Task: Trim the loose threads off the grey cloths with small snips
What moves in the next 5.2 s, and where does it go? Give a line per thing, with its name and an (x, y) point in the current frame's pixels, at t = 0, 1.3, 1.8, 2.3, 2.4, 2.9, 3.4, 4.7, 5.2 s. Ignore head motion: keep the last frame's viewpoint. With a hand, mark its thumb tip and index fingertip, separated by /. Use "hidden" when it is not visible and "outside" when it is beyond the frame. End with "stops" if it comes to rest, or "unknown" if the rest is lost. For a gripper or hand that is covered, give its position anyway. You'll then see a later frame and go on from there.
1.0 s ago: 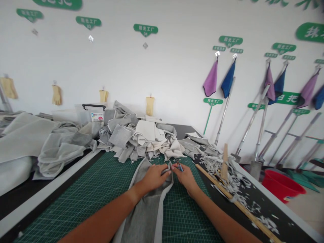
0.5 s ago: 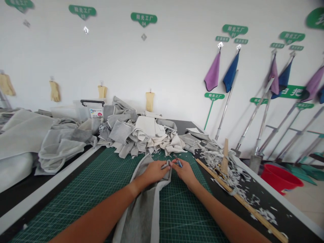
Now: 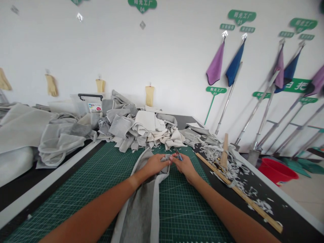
grey cloth with pale hem: (143, 201) (145, 200) (145, 200) (145, 200) (145, 200) (145, 199) (150, 193) (137, 189) (148, 197)
small blue thread snips: (179, 156) hidden hidden (172, 156) (171, 156) (174, 155) (172, 160) (188, 169) (181, 173)

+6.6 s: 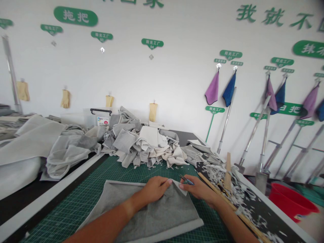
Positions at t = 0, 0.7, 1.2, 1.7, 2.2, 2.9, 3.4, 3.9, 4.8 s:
small blue thread snips: (187, 180) (185, 178) (185, 177) (184, 179) (182, 181) (179, 183) hidden hidden hidden
left hand: (171, 180)/(166, 191) (174, 187)/(178, 182) (176, 182)/(177, 182) (176, 183)/(176, 184) (174, 183)/(174, 184) (174, 181)/(174, 183) stops
right hand: (181, 184)/(183, 185) (180, 180)/(184, 187) (179, 179)/(180, 184) (177, 180)/(180, 185) (177, 181)/(181, 188) (177, 183)/(176, 186) (178, 179)/(182, 189) stops

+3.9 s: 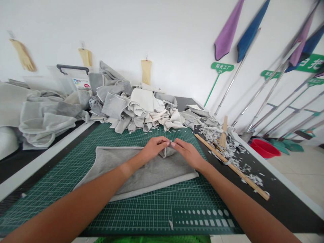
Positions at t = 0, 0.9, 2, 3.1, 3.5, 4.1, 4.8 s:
grey cloth with pale hem: (140, 172) (140, 172) (140, 171) (147, 164) (158, 143) (161, 137) (164, 141)
small blue thread snips: hidden hidden hidden hidden (216, 121) (235, 114) (231, 112)
left hand: (170, 143)/(171, 144) (171, 143)/(171, 145) (170, 142)/(170, 145) (155, 136)/(162, 133) (131, 127)/(138, 127) (106, 115)/(115, 122) (116, 114)/(122, 118)

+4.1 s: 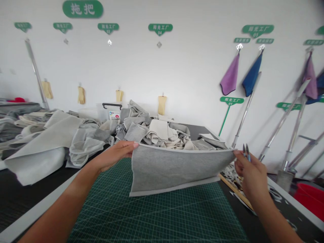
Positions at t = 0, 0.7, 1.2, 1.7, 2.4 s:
grey cloth with pale hem: (178, 169) (181, 173) (182, 178) (185, 168) (191, 182)
small blue thread snips: (247, 153) (242, 151) (247, 152) (257, 151) (244, 153)
left hand: (139, 147)/(143, 152) (145, 146)/(148, 149) (148, 145)/(150, 148) (143, 137)/(143, 144) (161, 157)/(161, 158)
right hand: (235, 151)/(236, 155) (231, 150)/(233, 155) (235, 150)/(236, 156) (244, 149)/(252, 161) (230, 151)/(243, 167)

